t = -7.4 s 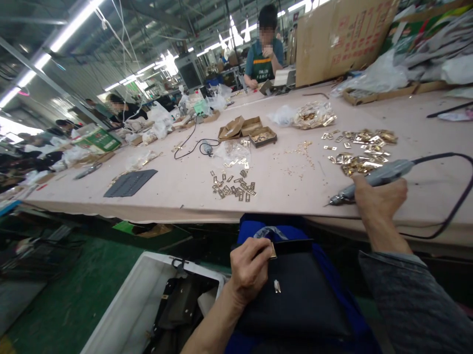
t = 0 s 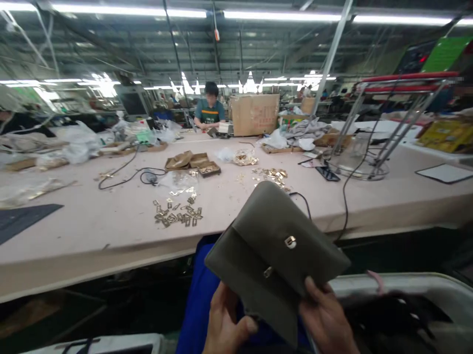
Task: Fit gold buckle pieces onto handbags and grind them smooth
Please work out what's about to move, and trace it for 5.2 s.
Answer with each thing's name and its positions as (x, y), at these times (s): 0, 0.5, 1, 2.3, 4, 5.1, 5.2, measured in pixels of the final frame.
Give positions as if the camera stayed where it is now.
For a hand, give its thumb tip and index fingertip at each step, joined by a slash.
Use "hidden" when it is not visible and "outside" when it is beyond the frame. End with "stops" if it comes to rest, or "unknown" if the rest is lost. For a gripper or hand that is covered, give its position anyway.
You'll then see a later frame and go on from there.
dark olive handbag: (275, 258) (220, 285) (225, 292) (229, 285) (241, 258) (230, 294) (230, 294)
left hand: (254, 324)/(248, 271) (191, 275)/(190, 271) (222, 269)/(230, 255) (199, 245)/(200, 244) (225, 244)/(225, 240) (224, 263)/(228, 252) (224, 263)/(228, 252)
right hand: (308, 280)/(301, 267) (280, 287)/(260, 269) (244, 267)/(248, 255) (251, 266)/(246, 264) (275, 187)/(276, 188) (220, 260)/(218, 262) (220, 260)/(218, 262)

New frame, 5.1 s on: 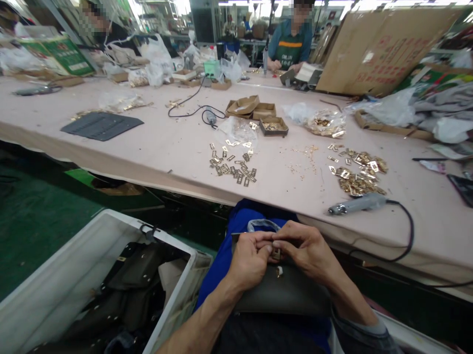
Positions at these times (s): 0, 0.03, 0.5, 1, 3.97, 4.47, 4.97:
dark olive handbag: (281, 285) (281, 285) (276, 288) (276, 288) hidden hidden (274, 269)
gold buckle piece: (276, 254) (276, 254) (272, 243) (277, 247) hidden hidden (274, 252)
left hand: (280, 248)/(285, 236) (280, 248)/(284, 236) (275, 246)/(264, 237) (282, 248)/(274, 244) unknown
right hand: (276, 242)/(272, 242) (275, 242)/(272, 242) (276, 245)/(278, 249) (278, 255)/(281, 242) unknown

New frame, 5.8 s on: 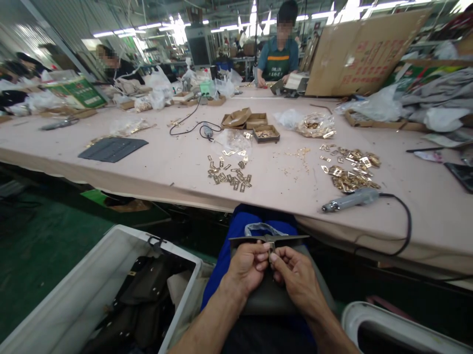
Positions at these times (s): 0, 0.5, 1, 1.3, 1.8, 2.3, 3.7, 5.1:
gold buckle piece: (271, 249) (270, 250) (268, 249) (268, 250) (270, 251) (273, 250) (272, 236) (264, 239)
left hand: (269, 249)/(260, 249) (271, 248)/(262, 246) (270, 249)/(260, 248) (269, 249)/(259, 247) (267, 251)/(259, 248) (269, 249)/(280, 252) (273, 237)/(278, 237) (265, 238)/(263, 242)
right hand: (271, 254)/(271, 263) (270, 255)/(271, 265) (268, 255)/(269, 264) (271, 255)/(271, 263) (272, 254)/(276, 260) (278, 249)/(281, 257) (270, 228)/(271, 230) (259, 198)/(261, 202)

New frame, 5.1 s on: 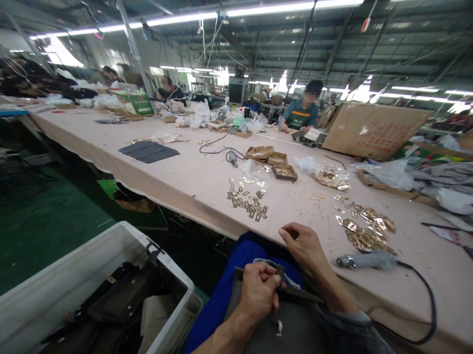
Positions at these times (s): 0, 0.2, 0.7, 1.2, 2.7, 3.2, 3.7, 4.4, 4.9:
gold buckle piece: (280, 275) (278, 273) (275, 266) (280, 266) (277, 269) (277, 265) (279, 266) (281, 269) (283, 265)
thin gold buckle backing plate: hidden hidden (276, 214) (281, 260) (278, 266) (278, 263) (279, 265) (281, 268) (283, 264)
left hand: (282, 275)/(279, 279) (280, 275)/(277, 279) (277, 268)/(277, 271) (283, 266)/(287, 267) (284, 268)/(286, 267) (285, 267)/(285, 264) (284, 270)/(286, 269) (289, 268)/(288, 274) (288, 268)/(286, 272)
right hand: (279, 231)/(280, 236) (267, 216)/(269, 214) (274, 217)/(272, 210) (283, 254)/(283, 251) (280, 263)/(275, 257) (281, 267)/(275, 257) (282, 267)/(275, 257) (284, 266)/(277, 264) (350, 238)/(367, 247)

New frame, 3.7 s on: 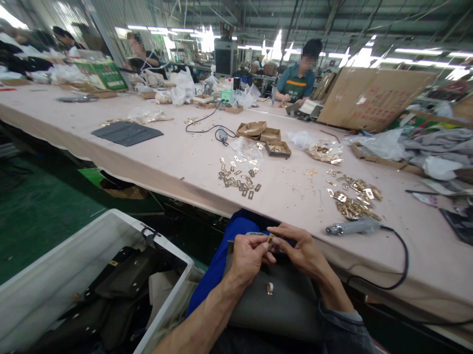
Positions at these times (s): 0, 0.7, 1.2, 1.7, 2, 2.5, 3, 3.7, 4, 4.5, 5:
grey corded rotary tool: (355, 227) (355, 227) (360, 225) (362, 224) (385, 231) (383, 233) (375, 224) (378, 225) (379, 227) (381, 229) (384, 230)
dark olive handbag: (273, 293) (273, 289) (276, 286) (278, 287) (277, 295) (276, 288) (278, 283) (278, 282) (277, 282) (277, 282) (273, 285)
right hand: (274, 240)/(266, 231) (275, 239)/(269, 238) (340, 209)/(356, 216) (352, 217)/(366, 222) (372, 221)/(380, 222) (376, 220)/(385, 221) (380, 208)/(380, 216) (376, 208)/(380, 218) (378, 209)/(381, 220) (376, 211)/(381, 222) (382, 212)/(389, 220)

